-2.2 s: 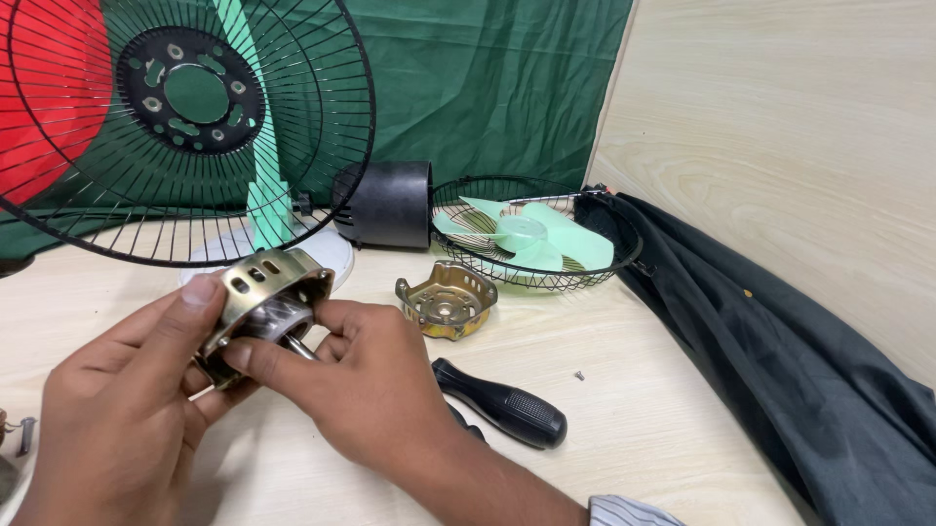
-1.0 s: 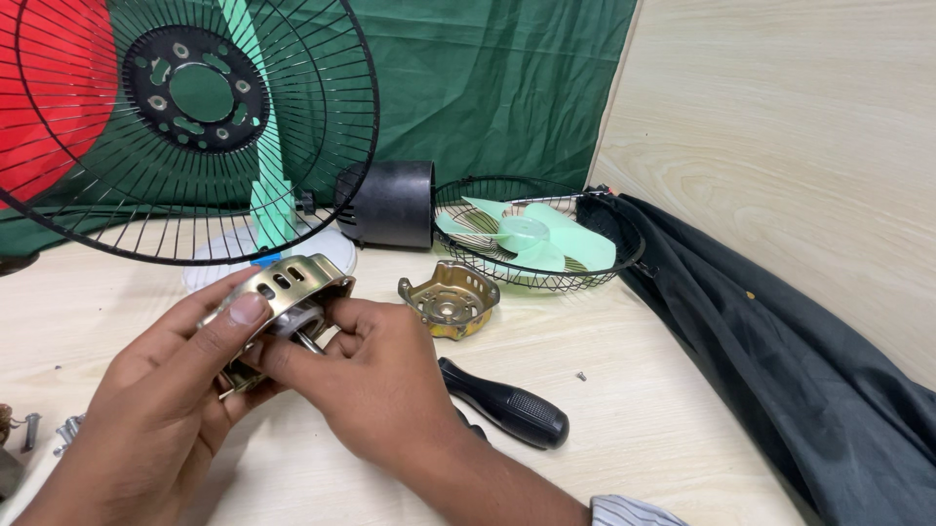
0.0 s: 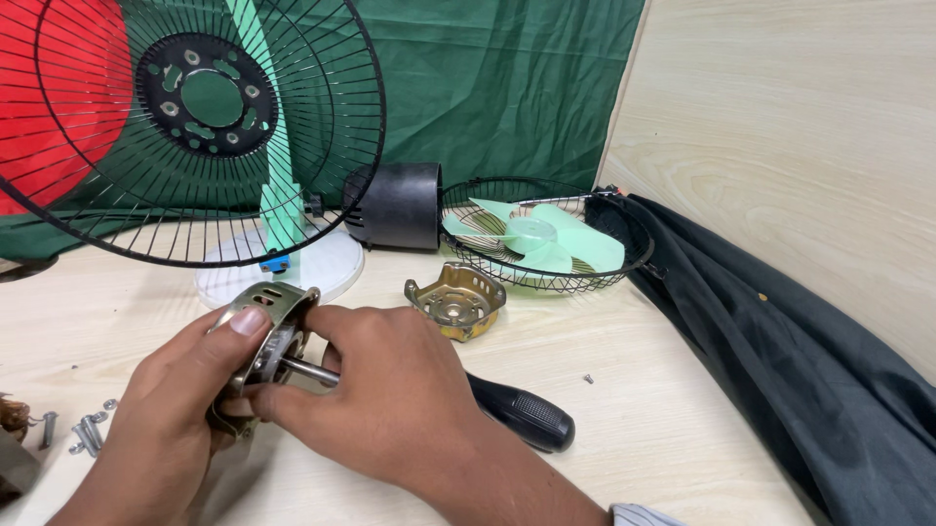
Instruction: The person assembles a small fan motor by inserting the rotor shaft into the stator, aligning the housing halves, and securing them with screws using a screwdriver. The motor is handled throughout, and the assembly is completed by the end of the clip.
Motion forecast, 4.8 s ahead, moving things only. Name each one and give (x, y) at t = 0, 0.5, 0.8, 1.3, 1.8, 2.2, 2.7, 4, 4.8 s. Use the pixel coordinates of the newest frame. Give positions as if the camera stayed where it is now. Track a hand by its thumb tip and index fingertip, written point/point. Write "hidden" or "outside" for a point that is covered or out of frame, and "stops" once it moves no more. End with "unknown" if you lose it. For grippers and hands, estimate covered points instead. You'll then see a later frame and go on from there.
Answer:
brass motor end housing: (260, 339) (265, 335) (258, 324) (244, 326) (205, 323) (224, 324) (233, 321) (282, 323) (296, 318)
silver rotor with shaft: (278, 358) (283, 351) (284, 343) (281, 343) (290, 341) (288, 334) (296, 332) (303, 339) (311, 339)
left hand: (242, 318)/(272, 328) (235, 314)/(223, 330) (215, 306)/(221, 342) (200, 299)/(209, 336) (138, 287)/(192, 304) (163, 287)/(229, 291) (156, 287)/(237, 286) (245, 320)/(257, 340) (266, 330)/(270, 317)
right hand: (252, 397)/(307, 362) (260, 392)/(313, 365) (254, 387)/(309, 336) (256, 392)/(305, 316) (269, 387)/(308, 304) (266, 381)/(303, 296) (281, 377)/(313, 299) (279, 379)/(320, 312) (299, 358)/(320, 319)

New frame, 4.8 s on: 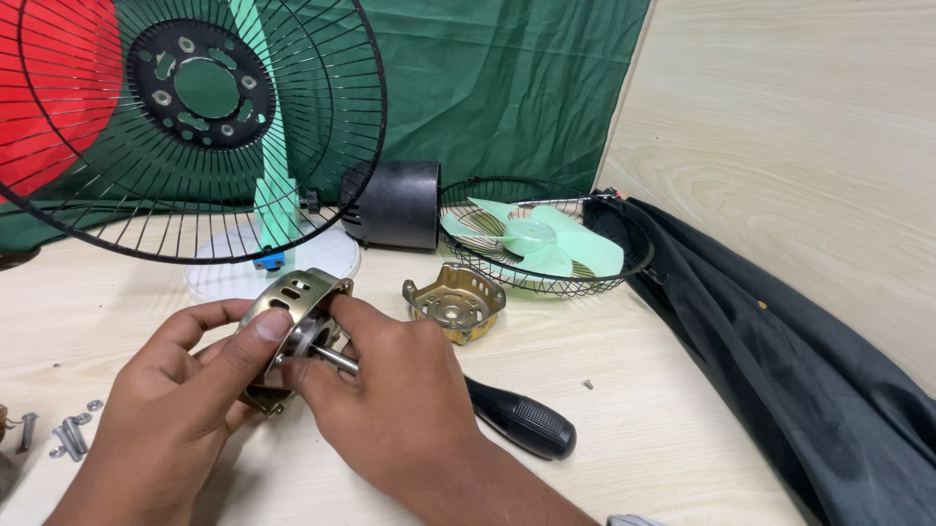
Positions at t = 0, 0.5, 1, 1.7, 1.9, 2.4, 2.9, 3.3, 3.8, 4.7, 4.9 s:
brass motor end housing: (290, 319) (263, 347) (250, 346) (177, 326) (188, 323) (212, 335) (213, 335) (201, 335) (199, 342) (217, 346) (217, 337)
silver rotor with shaft: (307, 343) (280, 348) (269, 343) (207, 323) (220, 319) (227, 330) (221, 331) (203, 335) (200, 342) (242, 348) (238, 335)
left hand: (258, 332)/(262, 317) (222, 310)/(238, 337) (204, 301)/(245, 310) (99, 285)/(155, 283) (116, 279)/(171, 275) (155, 285)/(209, 283) (142, 290)/(213, 281) (125, 292)/(175, 285) (127, 294)/(170, 291) (159, 289)/(241, 301) (200, 277)/(245, 288)
right hand: (295, 364)/(317, 323) (284, 393)/(318, 325) (269, 394)/(309, 323) (302, 327)/(306, 301) (318, 326)/(326, 317) (308, 323)/(343, 377) (297, 320)/(338, 371) (273, 353)/(322, 352) (265, 362)/(292, 353) (278, 358)/(296, 347) (304, 362)/(304, 345)

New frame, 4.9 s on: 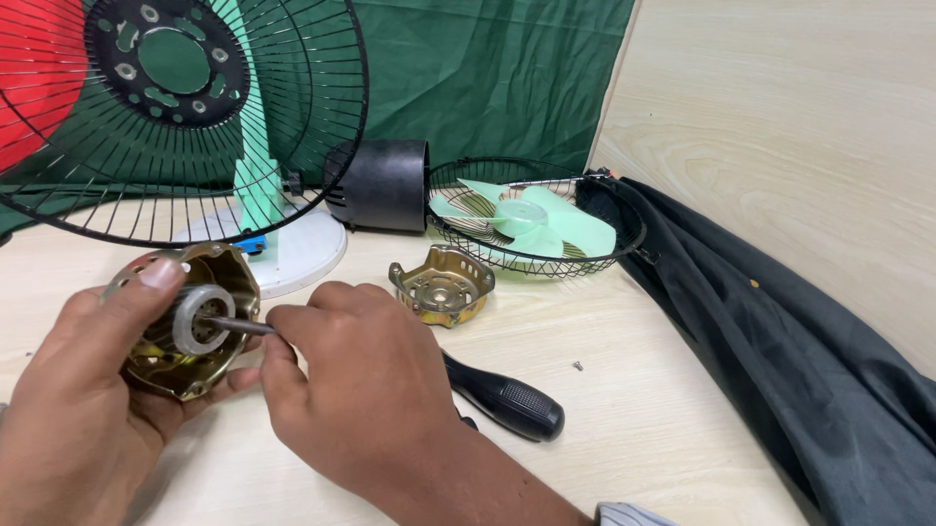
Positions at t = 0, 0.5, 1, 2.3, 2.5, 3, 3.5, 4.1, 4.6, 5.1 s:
brass motor end housing: (184, 321) (191, 316) (167, 326) (177, 324) (166, 313) (174, 307) (187, 338) (177, 354) (200, 367) (175, 379)
silver rotor with shaft: (199, 319) (242, 344) (180, 327) (192, 321) (186, 311) (198, 304) (194, 335) (188, 359) (208, 378) (195, 386)
left hand: (162, 259)/(216, 272) (228, 316)/(203, 286) (155, 272)/(200, 287) (148, 282)/(190, 293) (51, 265)/(162, 261) (120, 330)/(191, 298) (124, 269)/(213, 290) (199, 308)/(205, 307) (225, 323)/(231, 328) (57, 264)/(177, 311)
right hand: (270, 347)/(272, 330) (261, 356)/(275, 389) (247, 336)/(271, 346) (291, 325)/(304, 337) (288, 309)/(322, 349) (285, 312)/(306, 312) (265, 329)/(288, 343) (244, 395)/(273, 386) (229, 405)/(263, 416) (221, 423)/(260, 422)

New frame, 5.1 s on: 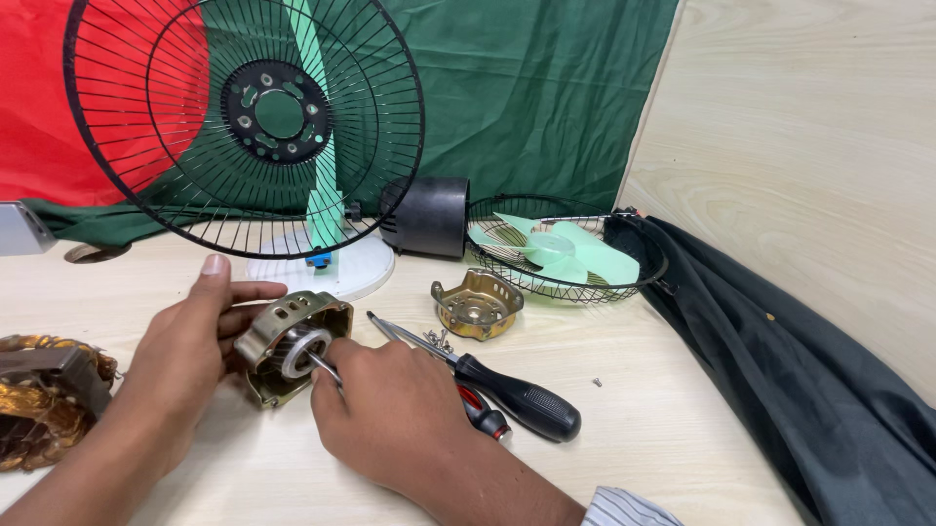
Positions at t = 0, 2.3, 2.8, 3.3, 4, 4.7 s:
silver rotor with shaft: (301, 352) (382, 368) (382, 368) (382, 368) hidden hidden
copper-wound stator: (47, 397) (105, 361) (366, 282) (389, 268) (389, 261) (392, 270)
left hand: (216, 256)/(282, 300) (209, 362)/(114, 210) (294, 347)/(301, 142) (309, 337)/(324, 160) (318, 345)/(309, 174) (295, 348)/(307, 294)
right hand: (319, 381)/(343, 388) (332, 324)/(342, 283) (339, 367)/(394, 216) (364, 330)/(417, 214) (370, 343)/(426, 209) (344, 351)/(410, 232)

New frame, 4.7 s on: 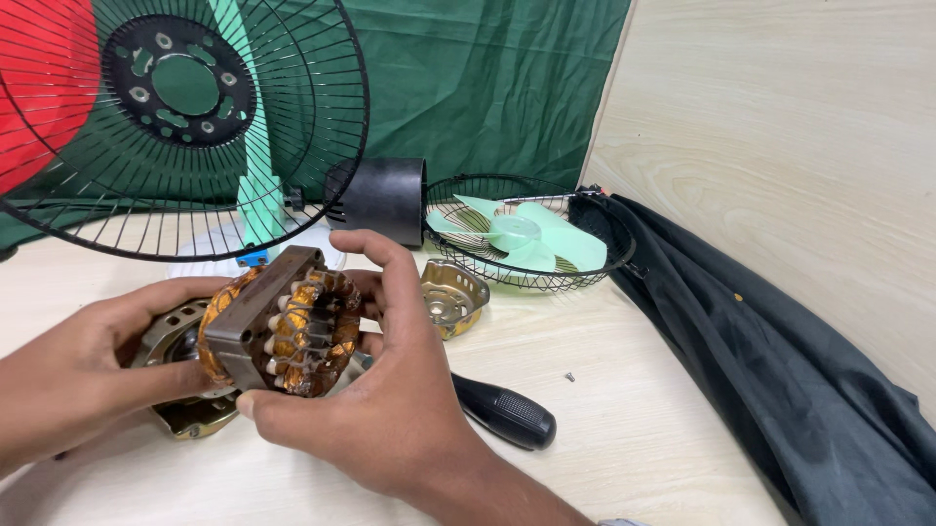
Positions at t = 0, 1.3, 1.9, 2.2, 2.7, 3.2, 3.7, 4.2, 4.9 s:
brass motor end housing: (184, 374) (198, 321) (235, 323) (256, 343) (248, 360) (234, 368) (234, 373) (262, 386) (263, 387)
silver rotor with shaft: hidden (210, 316) (251, 315) (272, 318) (312, 324) (300, 337) (298, 341) (264, 325) (272, 323)
copper-wound stator: (281, 324) (373, 266) (336, 291) (328, 305) (311, 321) (299, 333) (297, 337) (259, 319) (269, 319)
left hand: (214, 374)/(229, 305) (204, 297)/(206, 337) (234, 317)/(256, 334) (237, 323)/(283, 328) (213, 268)/(319, 310) (231, 285)/(303, 292) (230, 291)/(300, 297) (193, 297)/(281, 288) (155, 271)/(307, 294)
right hand: (251, 405)/(338, 238) (356, 271)/(402, 231) (291, 353)/(395, 234) (284, 365)/(382, 230) (278, 389)/(352, 242) (278, 411)/(325, 257) (281, 408)/(328, 259) (293, 317)/(395, 236) (323, 307)/(340, 291)

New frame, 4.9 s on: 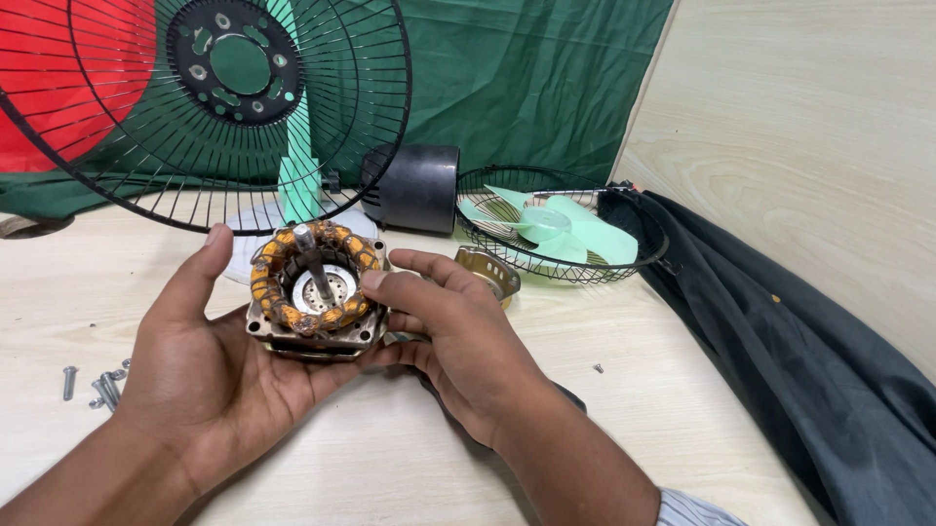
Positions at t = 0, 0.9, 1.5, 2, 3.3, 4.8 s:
brass motor end housing: (313, 352) (337, 355) (316, 397) (318, 401) (332, 387) (332, 387)
silver rotor with shaft: (323, 292) (344, 264) (319, 318) stops
copper-wound stator: (317, 289) (340, 282) (314, 324) stops
brass motor end housing: (491, 276) (491, 276) (491, 276) (491, 276) (470, 285) (503, 217)
left hand: (225, 235)/(357, 265) (311, 338)/(354, 291) (300, 396)/(303, 330) (308, 398)/(316, 300) (305, 399)/(294, 295) (201, 234)/(245, 239)
right hand: (376, 278)/(384, 266) (343, 336)/(377, 264) (328, 398)/(364, 298) (336, 403)/(374, 298) (479, 309)/(475, 279) (553, 199)/(515, 226)

